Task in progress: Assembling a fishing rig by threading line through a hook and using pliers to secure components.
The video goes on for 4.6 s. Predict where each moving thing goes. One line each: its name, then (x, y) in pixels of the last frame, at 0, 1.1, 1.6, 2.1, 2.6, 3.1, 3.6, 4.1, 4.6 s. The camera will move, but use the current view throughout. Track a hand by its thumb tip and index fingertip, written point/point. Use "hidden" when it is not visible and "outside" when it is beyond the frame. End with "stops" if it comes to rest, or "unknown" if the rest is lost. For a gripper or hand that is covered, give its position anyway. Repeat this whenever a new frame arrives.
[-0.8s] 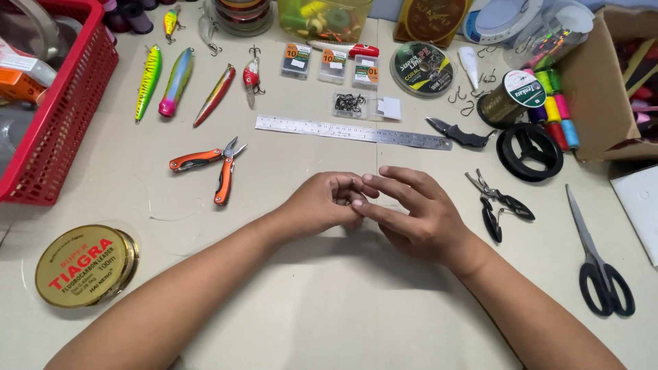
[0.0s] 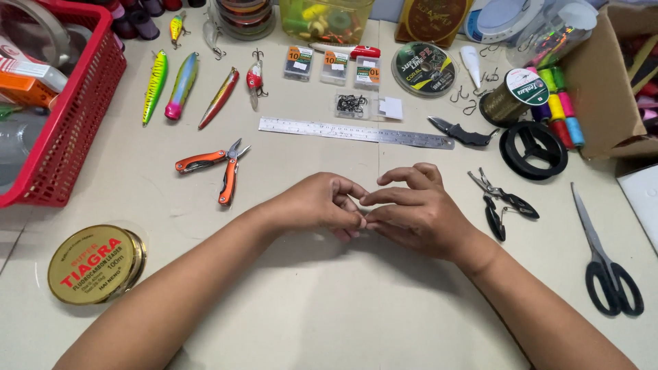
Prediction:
small fishing hook on clear line: hidden (374, 183) hidden hidden hidden hidden (414, 215) (406, 227) (415, 229)
left hand: (362, 227)/(373, 205) (373, 196)/(376, 167) (367, 191)/(376, 187) (344, 157)/(346, 151) (329, 146)/(332, 145) (328, 146)/(331, 145) (336, 154)/(339, 153) (359, 181)/(363, 176) (366, 191)/(368, 189)
right hand: (366, 222)/(368, 221) (387, 189)/(386, 192) (382, 193)/(378, 191) (408, 169)/(401, 160) (396, 183)/(386, 180) (413, 170)/(394, 170) (412, 160)/(403, 150) (382, 182)/(378, 171) (385, 178)/(380, 184)

